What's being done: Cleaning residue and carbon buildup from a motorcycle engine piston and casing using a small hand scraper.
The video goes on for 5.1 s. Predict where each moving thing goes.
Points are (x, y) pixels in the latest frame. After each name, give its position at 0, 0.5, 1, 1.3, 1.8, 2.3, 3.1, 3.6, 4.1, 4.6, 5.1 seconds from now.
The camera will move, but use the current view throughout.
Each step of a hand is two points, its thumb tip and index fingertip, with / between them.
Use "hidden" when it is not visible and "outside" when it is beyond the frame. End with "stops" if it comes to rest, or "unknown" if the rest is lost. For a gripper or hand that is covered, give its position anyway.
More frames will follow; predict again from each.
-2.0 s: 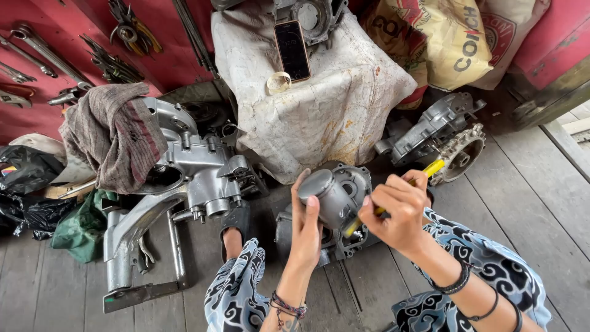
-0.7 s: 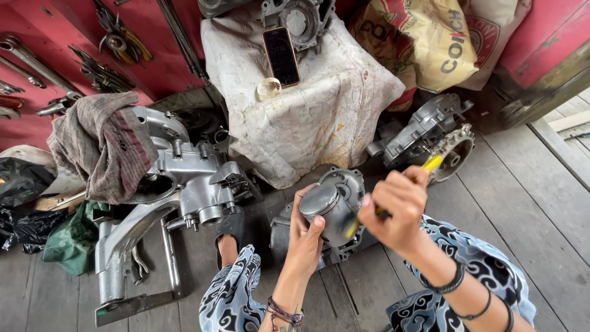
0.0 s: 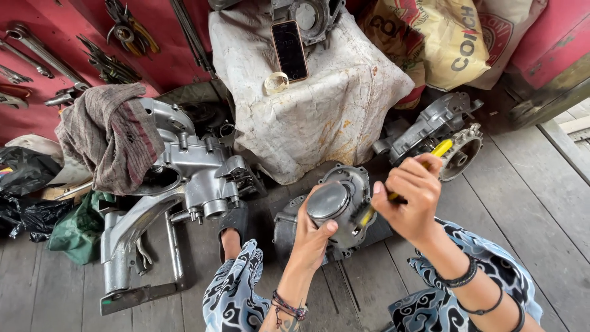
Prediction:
silver metal piston: (336, 210) (331, 210) (343, 214) (345, 211) (339, 211) (336, 210) (333, 208) (327, 200) (320, 205) (320, 207) (324, 203)
yellow-handled wire brush: (403, 186) (395, 199) (410, 185) (422, 183) (411, 193) (406, 192) (413, 181) (409, 182) (388, 202) (405, 188) (395, 198)
left hand: (338, 224)/(335, 183) (323, 217)/(336, 186) (313, 202)/(337, 185) (337, 212)/(337, 182) (353, 225)/(343, 189) (348, 225)/(339, 190) (329, 212)/(330, 180) (320, 205)/(317, 173) (320, 205)/(314, 180) (318, 207)/(318, 184) (312, 206)/(315, 181)
right hand: (374, 177)/(392, 200) (361, 198)/(377, 218) (378, 176)/(395, 202) (390, 176)/(401, 200) (376, 191)/(393, 218) (375, 190)/(389, 214) (382, 172)/(402, 199) (373, 175)/(394, 199) (353, 203)/(370, 223) (367, 187)/(385, 207) (358, 198)/(373, 215)

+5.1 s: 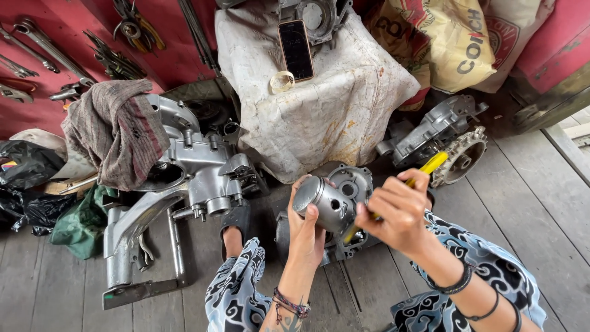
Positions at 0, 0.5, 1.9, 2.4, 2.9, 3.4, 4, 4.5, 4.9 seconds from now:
silver metal piston: (324, 203) (330, 199) (338, 212) (339, 207) (339, 204) (336, 215) (336, 217) (331, 204) (326, 204)
yellow-handled wire brush: (395, 197) (417, 180) (397, 198) (421, 179) (401, 192) (413, 183) (398, 189) (386, 199) (384, 200)
left hand: (312, 206)/(315, 181) (316, 197)/(319, 168) (319, 207)/(337, 188) (333, 197)/(326, 175) (327, 199)/(328, 181) (312, 193)/(335, 183) (307, 185)/(341, 186) (320, 179)/(311, 184) (329, 197)/(321, 184)
right hand: (359, 198)/(374, 215) (377, 175)/(396, 198) (360, 197)/(377, 217) (377, 175)/(395, 198) (361, 191)/(379, 212) (381, 171)/(400, 198) (363, 186)/(380, 205) (350, 198)/(369, 215) (346, 198)/(366, 218)

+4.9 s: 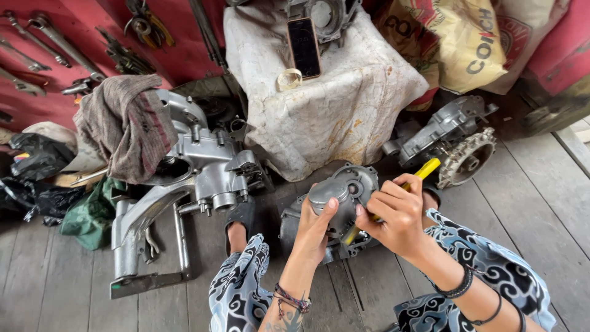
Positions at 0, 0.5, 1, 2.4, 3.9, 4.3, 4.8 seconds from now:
silver metal piston: (333, 204) (347, 207) (345, 213) (351, 212) (360, 217) (358, 216) (354, 216)
yellow-handled wire brush: (392, 201) (413, 184) (411, 196) (413, 190) (420, 181) (411, 190) (405, 194)
left hand: (337, 197)/(329, 184) (331, 185)/(329, 182) (325, 202)/(340, 189) (361, 217)/(357, 189) (367, 211)/(371, 193) (366, 208)/(370, 191) (363, 209)/(368, 193)
right hand: (354, 198)/(373, 219) (381, 177)/(396, 200) (375, 191)/(390, 213) (377, 182)/(395, 203) (384, 174)/(397, 196) (374, 185)/(388, 205) (367, 190)/(382, 209)

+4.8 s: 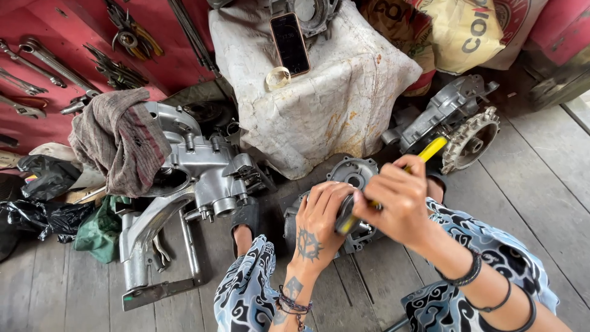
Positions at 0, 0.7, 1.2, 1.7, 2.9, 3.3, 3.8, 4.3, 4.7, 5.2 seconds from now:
silver metal piston: (345, 212) (349, 212) (348, 215) (354, 218) (336, 204) (349, 210) (347, 208) (344, 207) (354, 213) (352, 212)
yellow-handled wire brush: (393, 185) (400, 183) (415, 166) (410, 170) (396, 181) (399, 179) (399, 181) (395, 186) (403, 173) (404, 173)
left hand: (353, 203)/(356, 187) (352, 209)/(358, 189) (359, 225)/(351, 188) (364, 240)/(357, 194) (356, 219)/(329, 176) (360, 228)/(347, 179) (358, 224)/(344, 178) (361, 228)/(343, 178) (362, 228)/(347, 180) (364, 222)/(345, 179)
right hand: (353, 185)/(372, 203) (360, 181)/(377, 201) (380, 160)/(395, 180) (381, 165)/(396, 184) (360, 176)/(382, 199) (361, 176)/(382, 196) (360, 177)/(380, 199) (354, 185)/(375, 203) (365, 166)/(385, 188) (368, 168)/(385, 187)

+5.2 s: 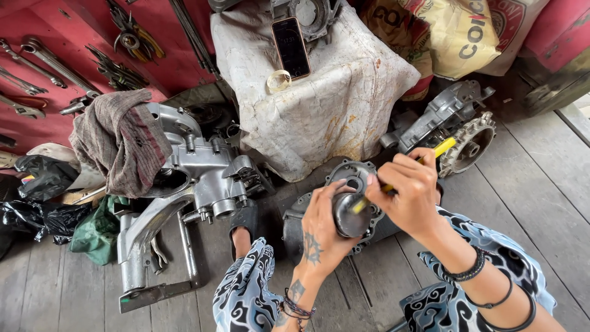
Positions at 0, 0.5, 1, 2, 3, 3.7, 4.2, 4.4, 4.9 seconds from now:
silver metal piston: (351, 215) (353, 215) (353, 216) (342, 211) (338, 211) (342, 214) (336, 211) (357, 223) (353, 221)
yellow-handled wire brush: (403, 176) (405, 178) (411, 176) (399, 186) (388, 197) (405, 181) (403, 184) (405, 182) (409, 179)
left hand: (363, 225)/(344, 182) (359, 223)/(348, 183) (365, 234)/(347, 181) (357, 230)/(333, 178) (355, 214)/(329, 171) (358, 232)/(332, 172) (351, 232)/(324, 167) (364, 245)/(350, 178) (362, 244)/(347, 175)
right hand: (368, 171)/(384, 190) (371, 174)/(381, 193) (380, 170)/(393, 185) (368, 188)/(381, 200) (358, 201)/(369, 211) (373, 179)/(386, 196) (371, 181)/(383, 199) (372, 178)/(387, 195) (375, 175)/(391, 191)

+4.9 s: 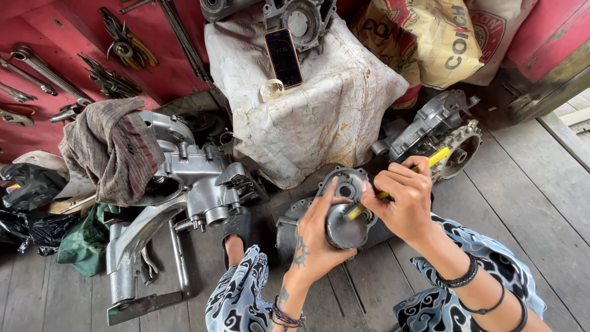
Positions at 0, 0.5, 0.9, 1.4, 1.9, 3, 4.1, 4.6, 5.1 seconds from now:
silver metal piston: (346, 226) (342, 227) (339, 219) (347, 223) (345, 225) (328, 216) (340, 223) (332, 218) (339, 226)
yellow-handled wire brush: (398, 184) (400, 181) (391, 186) (391, 181) (386, 189) (396, 186) (390, 182) (377, 197) (370, 179)
left hand: (354, 249)/(339, 180) (353, 247)/(339, 181) (347, 233)/(338, 189) (352, 237)/(346, 194) (351, 239)/(346, 194) (345, 231)/(327, 186) (349, 242)/(341, 188) (344, 230)/(337, 185) (358, 227)/(338, 195)
right hand: (366, 180)/(381, 196) (369, 179)/(383, 195) (361, 187)/(372, 202) (362, 179)/(374, 194) (356, 188)/(369, 203) (361, 183)/(377, 203) (362, 181)/(374, 199) (347, 195)/(361, 213) (347, 224)/(366, 181)

